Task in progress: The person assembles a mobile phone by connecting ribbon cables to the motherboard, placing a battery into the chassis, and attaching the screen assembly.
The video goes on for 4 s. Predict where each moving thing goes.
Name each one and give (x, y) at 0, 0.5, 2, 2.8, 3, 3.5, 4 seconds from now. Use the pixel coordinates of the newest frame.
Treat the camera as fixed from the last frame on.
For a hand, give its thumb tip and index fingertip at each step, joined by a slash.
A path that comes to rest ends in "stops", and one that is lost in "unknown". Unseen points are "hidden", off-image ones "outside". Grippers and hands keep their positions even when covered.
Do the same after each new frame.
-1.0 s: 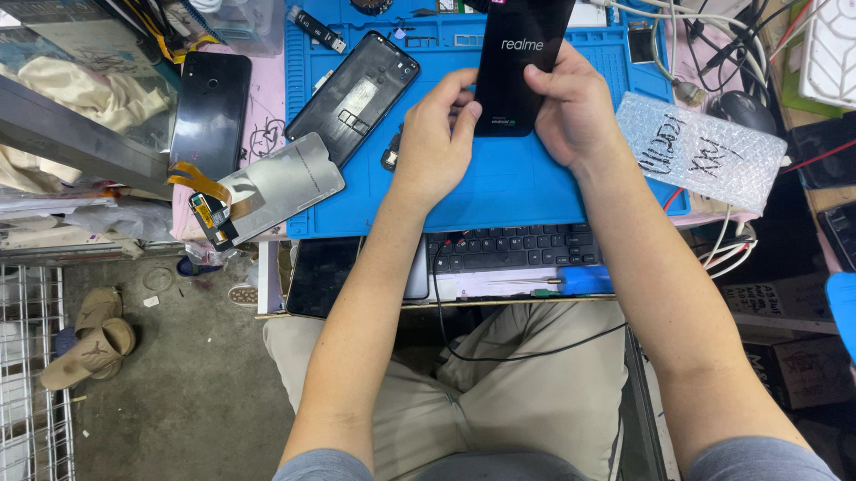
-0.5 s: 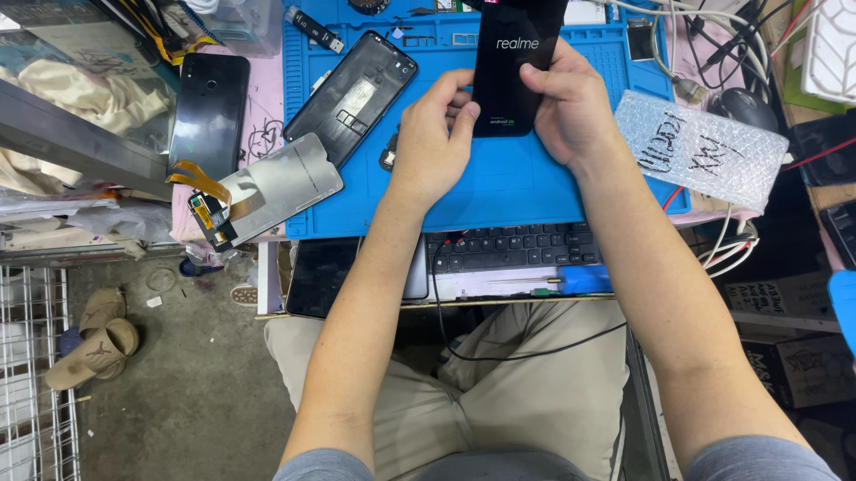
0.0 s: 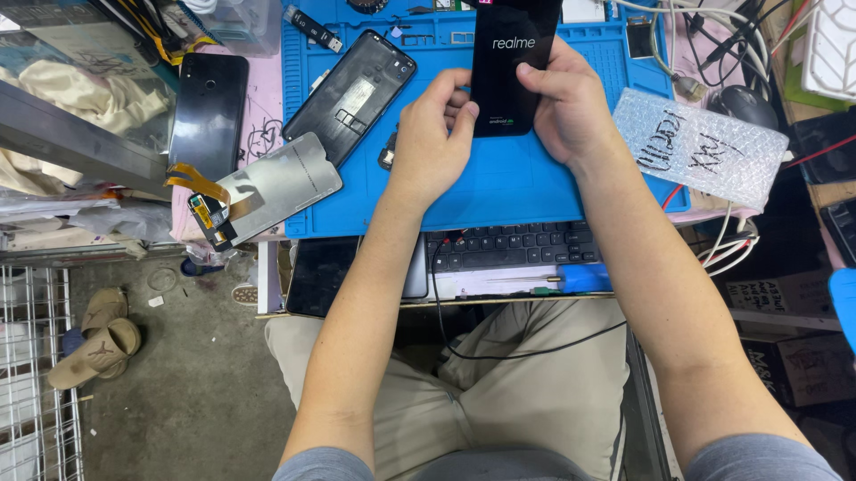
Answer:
right hand: (522, 68)/(511, 40) (522, 70)/(513, 44) (520, 70)/(511, 44) (520, 73)/(508, 39) (519, 71)/(506, 38) (518, 71)/(507, 41) (545, 52)/(503, 46)

